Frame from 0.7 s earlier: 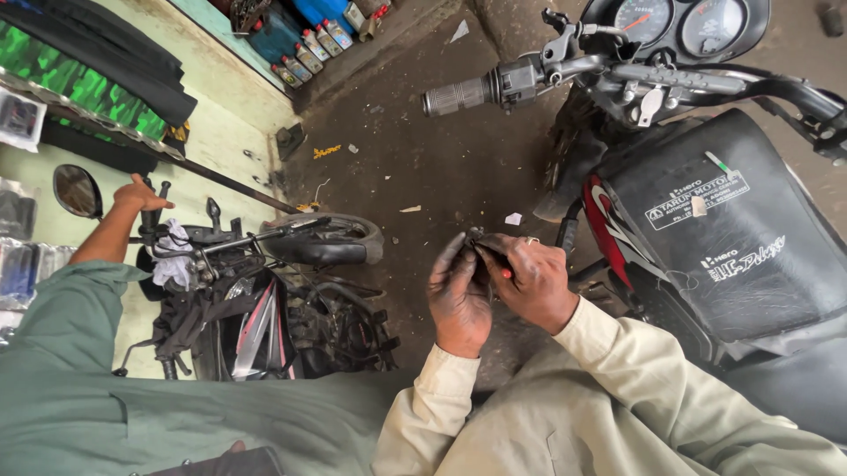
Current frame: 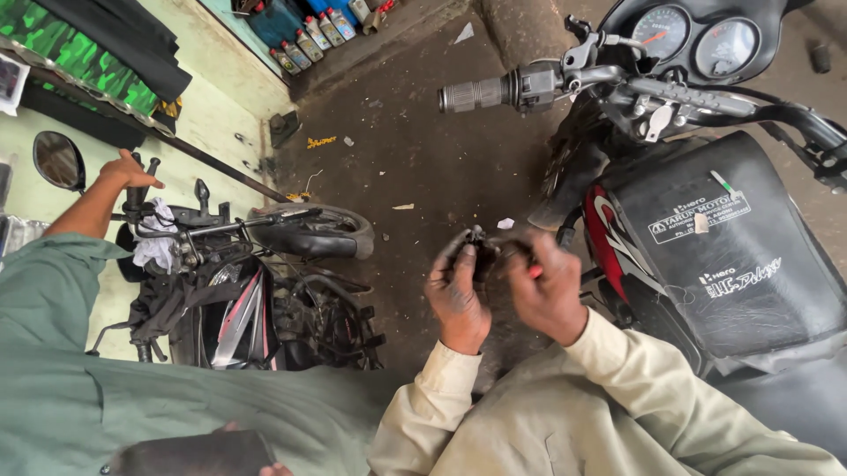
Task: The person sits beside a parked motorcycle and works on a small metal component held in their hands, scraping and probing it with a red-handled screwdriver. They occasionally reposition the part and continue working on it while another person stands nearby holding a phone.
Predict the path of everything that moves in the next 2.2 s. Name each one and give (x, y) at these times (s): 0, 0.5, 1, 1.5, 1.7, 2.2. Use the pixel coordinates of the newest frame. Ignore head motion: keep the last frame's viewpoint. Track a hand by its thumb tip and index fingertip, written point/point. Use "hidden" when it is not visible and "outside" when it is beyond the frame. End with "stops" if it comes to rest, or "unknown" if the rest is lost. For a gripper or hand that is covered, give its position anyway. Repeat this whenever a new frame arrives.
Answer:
red-handled screwdriver: (532, 270) (555, 245) (547, 270) (537, 269) stops
right hand: (511, 249)/(505, 234) (572, 210)/(565, 243) (529, 267)/(531, 258) (517, 271)/(520, 256) (514, 272)/(514, 258) (519, 266)/(522, 254)

